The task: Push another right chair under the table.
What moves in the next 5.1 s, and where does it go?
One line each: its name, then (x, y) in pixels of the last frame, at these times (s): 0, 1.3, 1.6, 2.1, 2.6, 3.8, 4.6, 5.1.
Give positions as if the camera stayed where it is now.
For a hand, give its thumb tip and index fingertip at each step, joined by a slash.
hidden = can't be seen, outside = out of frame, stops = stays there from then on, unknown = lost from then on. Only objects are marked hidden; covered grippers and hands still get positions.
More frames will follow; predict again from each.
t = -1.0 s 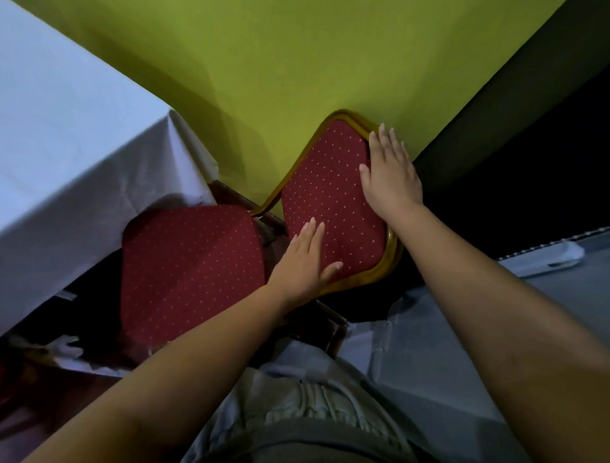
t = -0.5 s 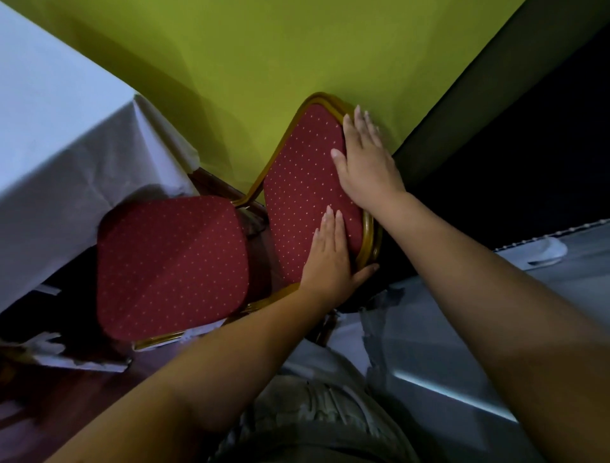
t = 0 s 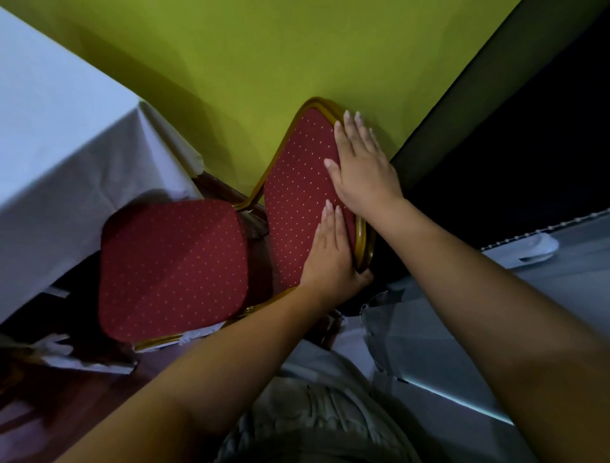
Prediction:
red padded chair with gold frame: (243, 241) (117, 333) (130, 327) (104, 358) (25, 413) outside outside outside
left hand: (371, 268)/(335, 208) (211, 369)/(189, 304) (234, 328)/(207, 278) (186, 370)/(162, 318) outside/(33, 402) outside outside outside
right hand: (328, 156)/(343, 118) (213, 233)/(218, 190) (221, 229)/(228, 184) (183, 262)/(189, 216) (107, 307)/(115, 265) (22, 380)/(37, 315) (18, 382)/(30, 311) (40, 310)/(33, 272)

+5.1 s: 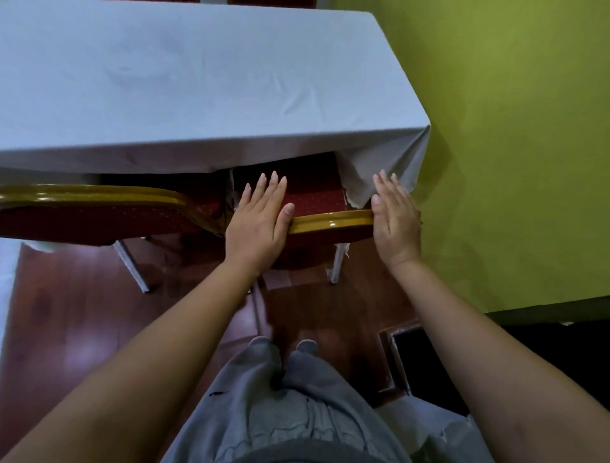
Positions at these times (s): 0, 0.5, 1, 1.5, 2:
red padded chair with gold frame: (303, 215) (312, 186) (314, 178) (307, 180) (308, 183)
left hand: (289, 202)/(282, 177) (277, 170)/(271, 150) (281, 157)/(277, 139) (279, 157)/(266, 134) (279, 155)/(266, 132)
right hand: (378, 195)/(376, 175) (370, 166)/(368, 149) (368, 151)/(364, 139) (348, 144)/(347, 129) (346, 147)/(346, 130)

